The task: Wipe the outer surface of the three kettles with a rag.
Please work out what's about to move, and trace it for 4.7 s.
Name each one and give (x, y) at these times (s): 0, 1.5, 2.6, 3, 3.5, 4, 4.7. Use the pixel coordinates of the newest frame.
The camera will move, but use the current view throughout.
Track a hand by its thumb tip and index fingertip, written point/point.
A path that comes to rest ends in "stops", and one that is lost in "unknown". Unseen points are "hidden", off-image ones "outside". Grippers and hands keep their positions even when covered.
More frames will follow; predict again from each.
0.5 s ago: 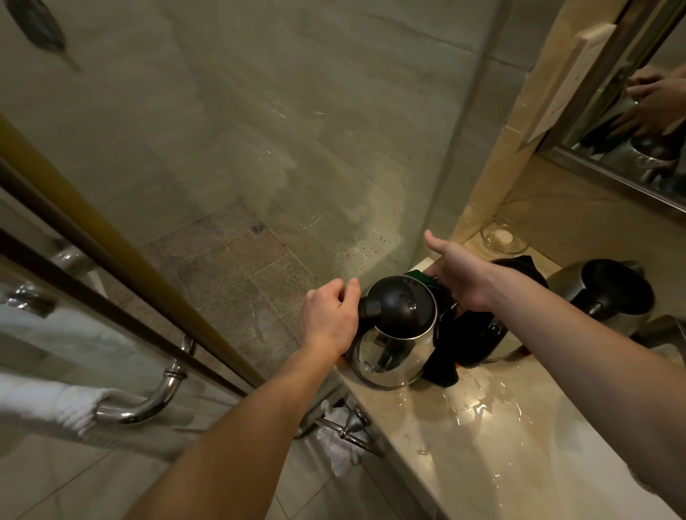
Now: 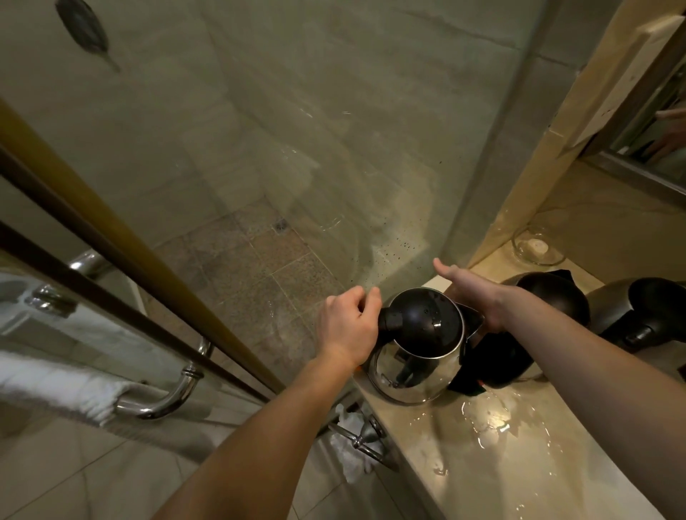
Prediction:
shiny steel kettle with black lid: (418, 345) (426, 350) (417, 363) (414, 365) (419, 357) (419, 352) (433, 354)
dark green rag: (471, 359) (418, 292) (434, 296) (438, 307) (467, 313) (482, 348) (472, 384)
left hand: (373, 286)/(366, 319) (389, 279)/(372, 312) (388, 276)/(376, 311) (389, 276)/(382, 312) (386, 274)/(375, 313) (376, 276)/(376, 316) (380, 302)/(384, 320)
right hand: (431, 262)/(435, 315) (412, 248)/(404, 304) (430, 330)/(416, 295) (421, 345)/(420, 297) (474, 261)/(450, 306) (505, 316)/(480, 323) (498, 353)/(489, 359)

